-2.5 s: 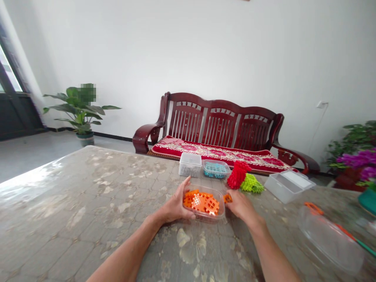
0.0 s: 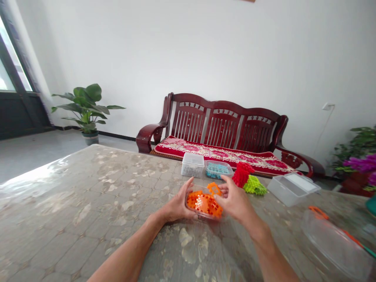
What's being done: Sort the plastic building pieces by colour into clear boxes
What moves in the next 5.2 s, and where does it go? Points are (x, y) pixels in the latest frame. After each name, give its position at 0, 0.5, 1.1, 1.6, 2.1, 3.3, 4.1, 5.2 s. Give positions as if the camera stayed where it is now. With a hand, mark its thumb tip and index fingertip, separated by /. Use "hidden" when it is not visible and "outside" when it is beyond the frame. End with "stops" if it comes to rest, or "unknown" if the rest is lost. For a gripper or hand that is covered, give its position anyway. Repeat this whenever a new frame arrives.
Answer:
clear tub of orange pieces: (204, 204) (197, 203) (196, 203) (206, 204) (205, 202) (204, 209) (201, 209) (204, 211)
clear tub lid: (336, 243) (336, 243) (336, 243) (336, 243) (336, 243) (209, 198) (202, 197) (204, 201)
left hand: (198, 220)/(192, 178) (199, 221)/(192, 178) (199, 218)/(192, 178) (199, 217)/(192, 178) (201, 211)/(190, 179) (187, 194)/(185, 178) (189, 200)/(190, 183) (198, 202)/(199, 188)
right hand: (216, 195)/(220, 176) (205, 200)/(197, 197) (200, 202)/(194, 202) (270, 200)/(265, 192) (297, 235)/(298, 226) (226, 217)/(219, 214) (214, 200)/(211, 191) (213, 203)/(210, 191)

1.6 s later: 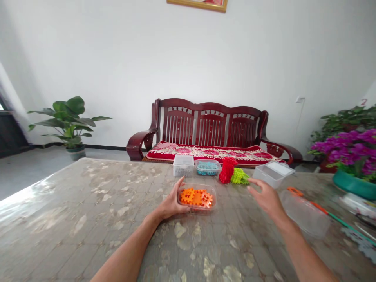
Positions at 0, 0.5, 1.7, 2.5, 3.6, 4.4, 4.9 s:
clear tub of orange pieces: (197, 198) (196, 197) (195, 203) (192, 204) (196, 206) (197, 206) (200, 209)
clear tub lid: (305, 213) (305, 213) (199, 193) (193, 193) (195, 197) (196, 197) (199, 199)
left hand: (190, 210)/(182, 178) (192, 205)/(181, 178) (177, 192)/(176, 178) (181, 197)/(181, 182) (189, 198)/(190, 185) (189, 198)/(192, 187) (199, 199)/(200, 188)
right hand: (250, 186)/(247, 180) (272, 211)/(274, 203) (214, 206)/(208, 205) (203, 194)/(201, 186) (203, 197)/(200, 187) (203, 197)/(199, 187) (202, 193)/(199, 186)

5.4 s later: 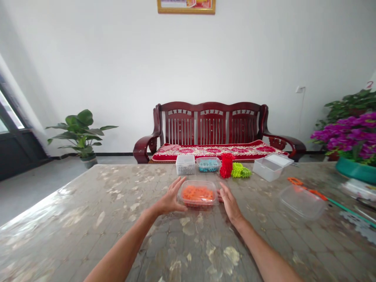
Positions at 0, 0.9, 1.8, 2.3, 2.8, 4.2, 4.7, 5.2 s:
clear tub of orange pieces: (199, 197) (204, 195) (205, 194) (201, 195) (201, 194) (204, 194) (203, 167) (206, 150)
clear tub lid: (199, 190) (204, 190) (206, 189) (201, 190) (201, 190) (204, 189) (204, 164) (207, 148)
left hand: (188, 209)/(185, 178) (194, 206)/(201, 182) (205, 194)/(204, 180) (200, 182)/(198, 181) (204, 180)/(197, 185) (202, 208)/(204, 180) (204, 172)/(200, 157) (206, 158)/(205, 144)
right hand: (222, 189)/(219, 183) (222, 188)/(218, 183) (220, 189)/(216, 185) (220, 190)/(215, 186) (210, 176)/(210, 182) (224, 184)/(222, 183) (221, 187)/(219, 185) (220, 189)/(216, 185)

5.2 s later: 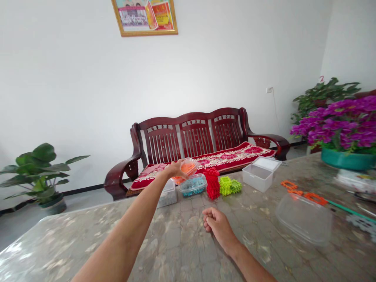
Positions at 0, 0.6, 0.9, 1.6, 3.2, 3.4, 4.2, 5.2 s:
clear tub of orange pieces: (186, 170) (194, 179) (194, 178) (191, 178) stops
clear tub lid: (187, 166) (194, 174) (194, 173) (190, 174) stops
clear box with hinged lid: (260, 174) (260, 174) (260, 174) (260, 174) (180, 233) (175, 227) (168, 234) (168, 234)
left hand: (187, 179)/(185, 161) (191, 189)/(195, 169) (192, 188)/(194, 167) (182, 254)/(182, 234) (150, 230)/(161, 214) unknown
right hand: (207, 220)/(203, 215) (207, 222)/(202, 216) (207, 222)/(202, 216) (212, 221)/(205, 216) (199, 233)/(194, 241) (192, 231)/(183, 235) (218, 176)/(220, 167) (213, 175)/(212, 164)

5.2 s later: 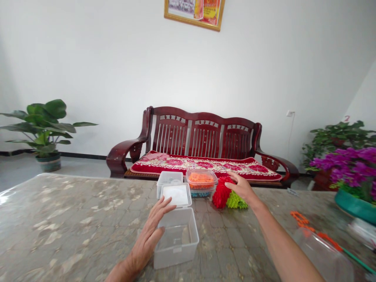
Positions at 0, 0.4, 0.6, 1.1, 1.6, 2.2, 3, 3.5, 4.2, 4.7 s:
small bunch of red pieces: (227, 181) (228, 179) (234, 179) (238, 239) (235, 250) stops
stack of red pieces: (220, 197) (220, 197) (220, 197) (220, 197) (220, 197) (219, 196) (215, 210) (206, 242) (204, 247) (204, 247)
red square frame piece: hidden hidden hidden hidden hidden hidden hidden hidden (198, 222) (164, 257)
left hand: (164, 225)/(173, 208) (163, 225)/(173, 210) (164, 224)/(173, 210) (165, 224)/(174, 210) (165, 224)/(175, 209) (164, 225)/(173, 204) (162, 230)/(173, 203) (161, 246)/(170, 214) (158, 245)/(166, 214) (159, 245)/(167, 213)
right hand: (226, 183)/(225, 171) (227, 180)/(228, 172) (235, 181)/(236, 174) (240, 242)/(233, 225) (230, 201)/(232, 177) (224, 198)/(219, 173) (219, 224)/(208, 194) (211, 262)/(200, 217) (201, 233)/(198, 205) (193, 222)/(188, 211)

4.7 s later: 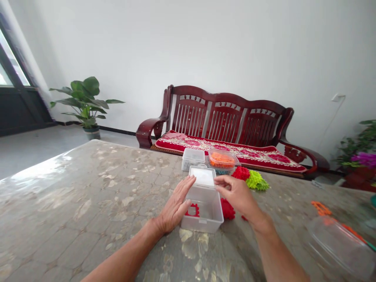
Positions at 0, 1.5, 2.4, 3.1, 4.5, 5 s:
red square frame piece: hidden (228, 235) (237, 228) (205, 210) stops
right hand: (216, 190)/(212, 182) (235, 243)/(231, 227) (248, 235)/(236, 218) (232, 200)/(223, 193) (218, 200)/(211, 189) (234, 214)/(226, 199)

